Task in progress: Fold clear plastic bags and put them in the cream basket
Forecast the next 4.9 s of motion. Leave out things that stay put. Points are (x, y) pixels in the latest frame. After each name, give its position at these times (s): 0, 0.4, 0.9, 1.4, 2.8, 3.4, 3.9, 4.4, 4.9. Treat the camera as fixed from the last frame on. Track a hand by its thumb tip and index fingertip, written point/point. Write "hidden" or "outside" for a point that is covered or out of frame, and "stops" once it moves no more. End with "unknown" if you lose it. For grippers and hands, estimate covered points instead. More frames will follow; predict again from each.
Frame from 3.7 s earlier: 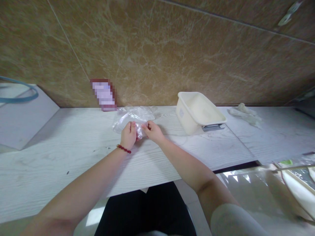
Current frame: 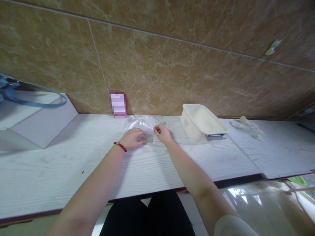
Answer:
left hand: (145, 142)/(147, 136) (146, 143)/(146, 135) (145, 137)/(144, 137) (144, 135)/(144, 136) (144, 135)/(143, 137) (144, 134)/(143, 137) (144, 134)/(142, 137) (145, 134)/(143, 137) (144, 131)/(143, 133)
right hand: (155, 129)/(153, 130) (157, 130)/(155, 130) (154, 134)/(153, 133) (152, 136)/(150, 134) (149, 134)/(149, 136) stops

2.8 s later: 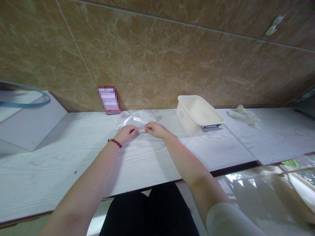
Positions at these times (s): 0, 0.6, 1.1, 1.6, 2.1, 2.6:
left hand: (138, 130)/(138, 132) (138, 130)/(138, 132) (138, 130)/(137, 133) (139, 129)/(138, 133) (138, 127)/(137, 128) (135, 125)/(135, 126)

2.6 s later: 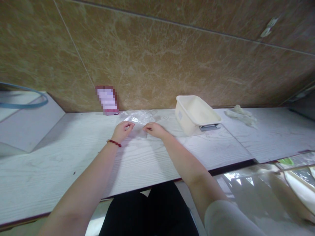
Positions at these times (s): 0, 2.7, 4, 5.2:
clear plastic bag: (137, 122) (142, 153) (137, 159) (143, 145)
left hand: (134, 125)/(134, 126) (137, 179)/(140, 178) (133, 184)/(136, 181) (131, 148)/(129, 145)
right hand: (144, 130)/(142, 130) (148, 135)/(147, 125) (143, 176)/(140, 173) (158, 141)/(158, 141)

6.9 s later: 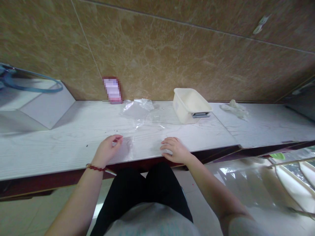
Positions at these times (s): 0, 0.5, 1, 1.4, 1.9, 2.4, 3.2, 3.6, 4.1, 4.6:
left hand: (123, 140)/(122, 138) (121, 131)/(119, 131) (123, 131)/(121, 133) (125, 128)/(122, 124) (125, 126)/(123, 122) (137, 125)/(134, 121) (131, 143)/(132, 140) (132, 139)/(134, 137) (133, 143)/(137, 136) (133, 143)/(138, 136)
right hand: (164, 155)/(162, 150) (147, 148)/(143, 139) (147, 149)/(144, 141) (147, 149)/(144, 141) (147, 148)/(145, 142) (141, 131)/(140, 123) (146, 134)/(142, 136) (146, 135)/(144, 137) (148, 135)/(145, 137) (150, 144)/(143, 139)

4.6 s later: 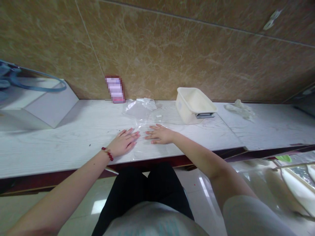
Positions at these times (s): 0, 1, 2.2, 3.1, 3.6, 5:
left hand: (135, 143)/(140, 136) (135, 143)/(140, 136) (135, 143)/(140, 136) (145, 138)/(147, 129) unknown
right hand: (152, 144)/(145, 139) (139, 122)/(141, 116) (150, 129)/(148, 129) (153, 124)/(152, 124) (150, 115)/(150, 111) (151, 126)/(151, 126)

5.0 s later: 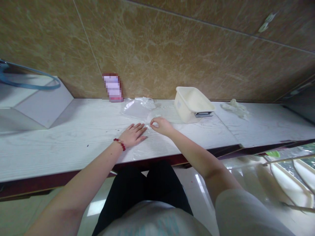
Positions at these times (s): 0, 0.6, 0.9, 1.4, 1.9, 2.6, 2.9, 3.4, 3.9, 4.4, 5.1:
left hand: (145, 137)/(146, 128) (144, 135)/(145, 126) (144, 131)/(145, 124) (149, 132)/(150, 125) (149, 132)/(151, 125) (151, 135)/(151, 125) (151, 135)/(151, 125) (151, 135)/(151, 125) (151, 135)/(153, 127) unknown
right hand: (151, 126)/(150, 125) (152, 136)/(151, 135) (152, 136)/(151, 135) (152, 136)/(150, 136) (160, 122)/(159, 120) (158, 116)/(158, 116) (157, 124)/(156, 123) (154, 133)/(153, 133) (154, 133)/(152, 131) (152, 132)/(153, 125) (164, 124)/(161, 124)

